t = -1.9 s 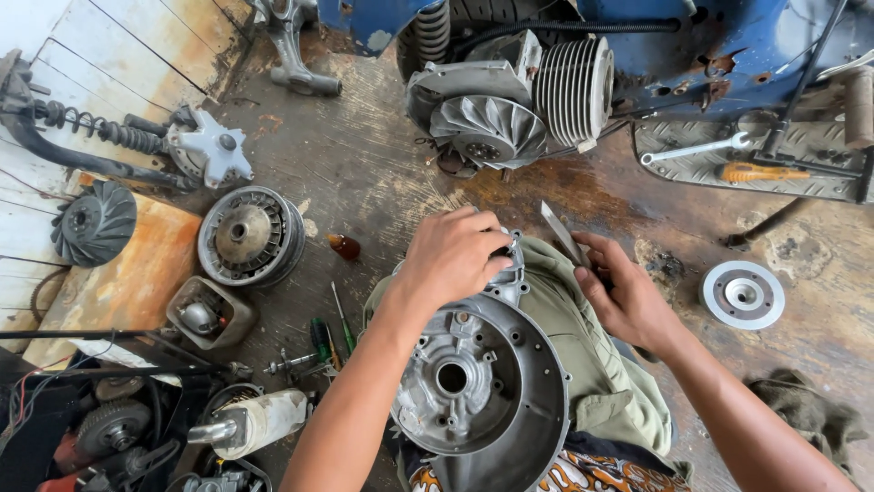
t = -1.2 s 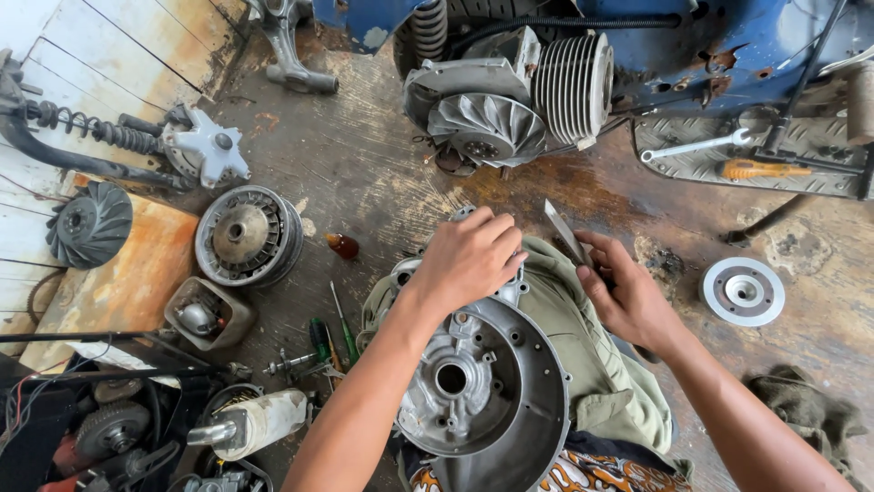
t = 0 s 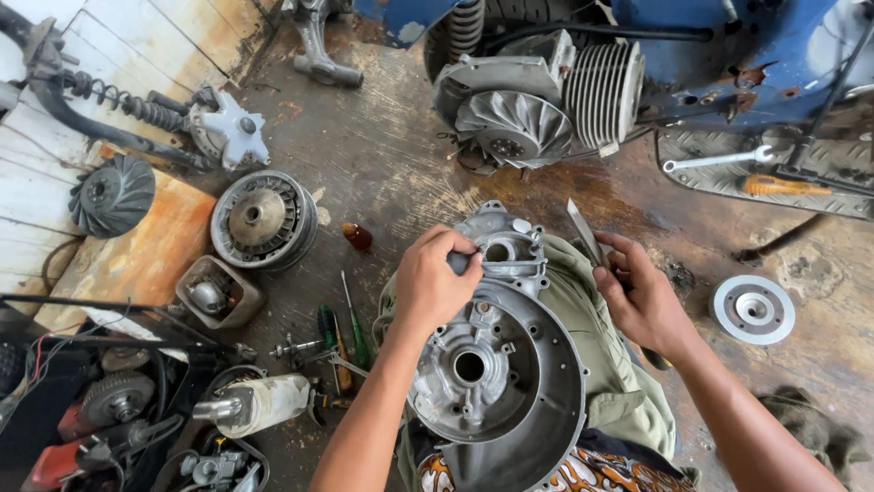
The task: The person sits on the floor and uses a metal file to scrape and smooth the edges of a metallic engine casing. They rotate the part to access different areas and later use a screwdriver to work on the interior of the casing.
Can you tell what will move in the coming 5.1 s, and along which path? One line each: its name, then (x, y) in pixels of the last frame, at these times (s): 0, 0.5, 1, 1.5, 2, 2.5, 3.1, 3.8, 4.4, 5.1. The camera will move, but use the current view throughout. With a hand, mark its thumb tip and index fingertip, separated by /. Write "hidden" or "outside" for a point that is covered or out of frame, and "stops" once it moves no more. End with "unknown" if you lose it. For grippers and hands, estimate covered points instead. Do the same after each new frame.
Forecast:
silver metal engine casing: (492, 351) (495, 345) (499, 344) (501, 346) (500, 343) (500, 344) (502, 344) (492, 359) (490, 363) (482, 373)
long steel scraping blade with tan handle: (601, 258) (556, 237) (561, 237) (556, 242) (556, 243) (556, 245) (558, 245) (548, 247) (529, 262) (568, 289)
left hand: (477, 262)/(470, 257) (477, 245)/(476, 239) (480, 249)/(471, 234) (490, 252)/(479, 240) (472, 245)/(478, 233) (484, 243)/(481, 236) (475, 244)/(481, 237) (465, 282)/(463, 237) (454, 287)/(447, 242) (465, 277)/(468, 261)
right hand: (601, 270)/(595, 231) (560, 249)/(549, 212) (565, 242)/(553, 211) (560, 248)/(548, 217) (560, 249)/(548, 218) (559, 252)/(548, 219) (561, 251)/(550, 220) (537, 261)/(536, 228) (516, 271)/(514, 241) (555, 289)/(543, 277)

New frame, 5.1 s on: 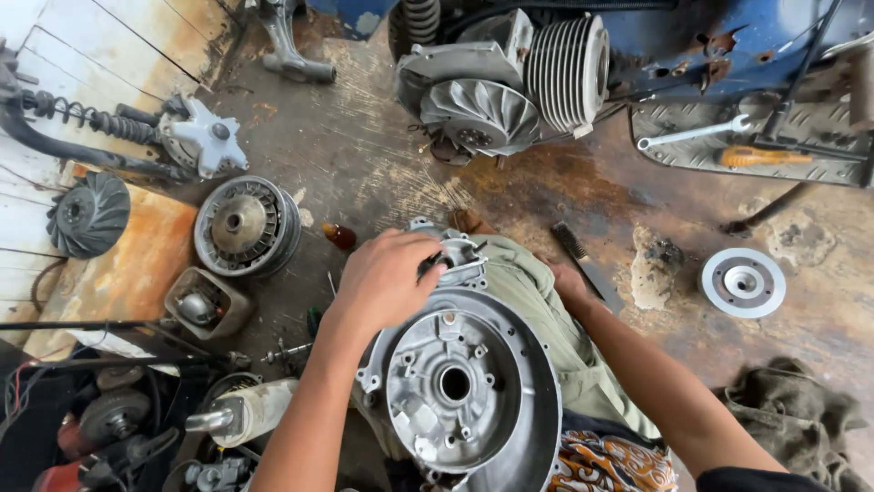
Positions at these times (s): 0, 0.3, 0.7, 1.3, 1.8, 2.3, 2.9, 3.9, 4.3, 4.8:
silver metal engine casing: (460, 369) (455, 375) (459, 364) (470, 366) (471, 364) (470, 365) (469, 365) (473, 363) (477, 363) (479, 337)
long steel scraping blade with tan handle: (557, 276) (565, 296) (559, 295) (543, 291) (543, 291) (543, 291) (543, 291) (543, 291) (543, 291) hidden
left hand: (439, 272)/(442, 255) (424, 276)/(427, 262) (415, 289)/(424, 251) (416, 281)/(415, 257) (413, 281)/(414, 256) (414, 282)/(413, 256) (415, 280)/(411, 256) (383, 250)/(402, 253) (380, 249)/(396, 251) (392, 293)/(365, 252)
right hand: (543, 276)/(531, 265) (508, 275)/(504, 262) (537, 214)/(531, 207) (436, 285)/(420, 260) (434, 285)/(415, 261) (442, 278)/(425, 264) (433, 261)/(422, 250) (443, 264)/(426, 264) (442, 266)/(423, 272) (441, 251)/(414, 216)

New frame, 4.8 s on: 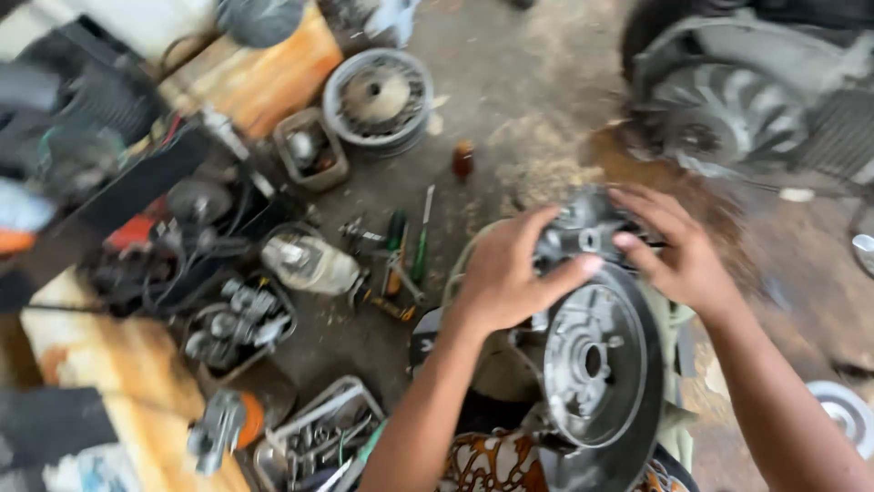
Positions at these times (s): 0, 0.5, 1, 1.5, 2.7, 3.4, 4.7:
silver metal engine casing: (594, 342) (579, 340) (646, 402) (646, 402) (646, 402) (646, 402) (633, 330)
yellow utility knife: hidden hidden hidden hidden hidden (363, 320) (691, 229)
left hand: (591, 263)/(561, 207) (550, 272)/(543, 240) (417, 378)/(409, 357) outside outside (395, 328)/(373, 321) (643, 168)/(659, 198)
right hand: (618, 245)/(615, 197) (584, 227)/(581, 209) (431, 393)/(400, 359) outside/(323, 486) (447, 475)/(377, 481) (433, 368)/(417, 329) (695, 249)/(684, 218)

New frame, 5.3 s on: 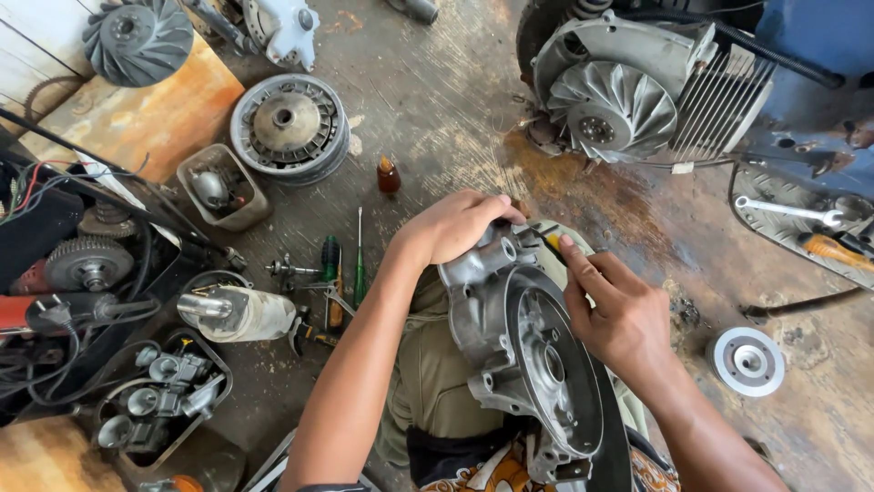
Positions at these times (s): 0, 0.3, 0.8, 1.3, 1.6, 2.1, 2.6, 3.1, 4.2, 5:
silver metal engine casing: (533, 355) (531, 353) (532, 353) (533, 351) (533, 355) (533, 354) (531, 358) (527, 354) (508, 246) (526, 274)
yellow utility knife: (563, 249) (549, 252) (550, 253) (543, 252) (546, 253) (545, 248) (589, 252) (560, 234) (588, 209) (567, 259)
left hand: (510, 200)/(528, 221) (507, 199)/(526, 220) (508, 197)/(525, 218) (511, 195)/(526, 217) (511, 197)/(524, 217) (511, 198)/(522, 221) (510, 198)/(523, 213) (498, 228)/(463, 247) (492, 215)/(460, 164) (481, 216)/(469, 193)
right hand: (580, 271)/(557, 238) (563, 278)/(544, 244) (559, 281)/(546, 239) (556, 285)/(542, 246) (558, 283)/(543, 244) (557, 277)/(540, 241) (587, 267)/(592, 234) (531, 242)/(541, 236) (557, 203)/(551, 203) (554, 261)/(557, 249)

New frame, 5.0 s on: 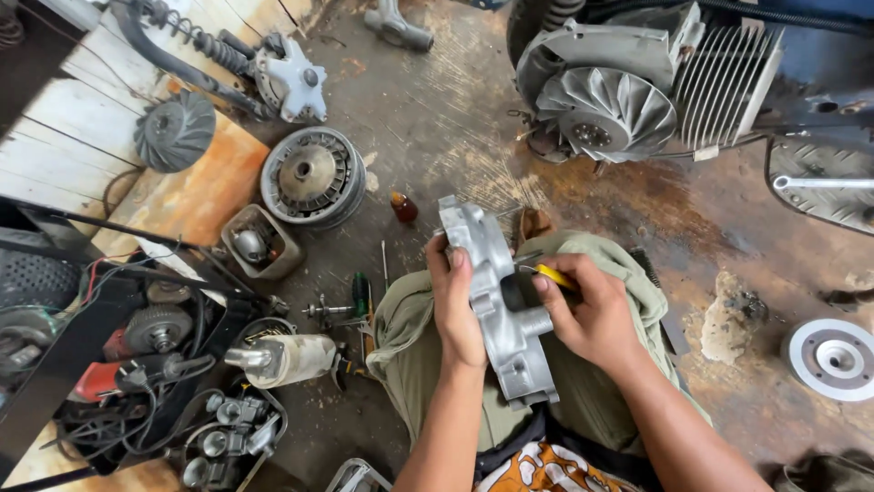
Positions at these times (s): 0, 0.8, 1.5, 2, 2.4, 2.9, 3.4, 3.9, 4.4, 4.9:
silver metal engine casing: (497, 303) (495, 295) (491, 293) (490, 294) (492, 297) (476, 312) (504, 313) (515, 308) (512, 312) (510, 318)
yellow utility knife: (553, 276) (547, 264) (541, 267) (544, 271) (542, 271) (530, 274) (551, 273) (559, 268) (559, 272) (560, 278)
left hand: (455, 252)/(449, 229) (460, 239)/(471, 231) (453, 237)/(470, 235) (447, 239)/(467, 236) (449, 242)/(465, 236) (424, 249)/(444, 226) (451, 207)/(465, 229) (473, 201)/(479, 226) (471, 206)/(480, 227) (465, 216)/(474, 238)
right hand: (540, 281)/(541, 268) (531, 268)/(541, 266) (525, 267)/(535, 269) (531, 269)/(544, 272) (527, 271)/(538, 272) (516, 280)/(532, 263) (536, 271)/(548, 262) (540, 264)/(552, 261) (538, 265)/(550, 268) (539, 271)/(550, 270)

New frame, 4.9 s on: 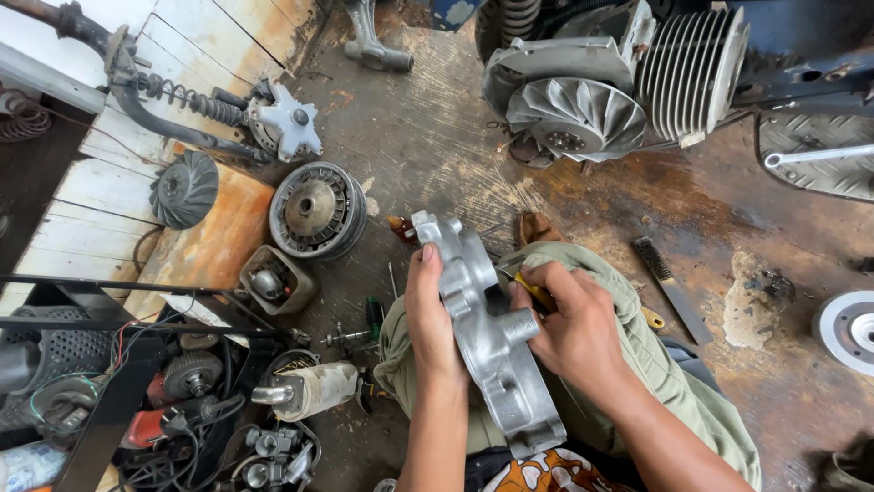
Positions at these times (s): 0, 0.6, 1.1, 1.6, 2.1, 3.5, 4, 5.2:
silver metal engine casing: (486, 335) (475, 343) (478, 342) (477, 347) (471, 344) (476, 304) (476, 305) (468, 304)
yellow utility knife: (533, 288) (538, 289) (530, 294) (527, 296) (537, 308) (550, 325) (547, 326) (539, 320)
left hand: (427, 241)/(444, 260) (410, 251)/(430, 256) (421, 256)/(440, 263) (423, 262)/(438, 276) (410, 262)/(425, 243) (465, 322)/(471, 294) stops
right hand: (511, 284)/(521, 282) (524, 295)/(527, 290) (513, 293)/(521, 297) (516, 310)/(523, 303) (519, 322)/(526, 310) (536, 331)/(557, 323) (533, 331)/(549, 330) (524, 325)/(544, 329)

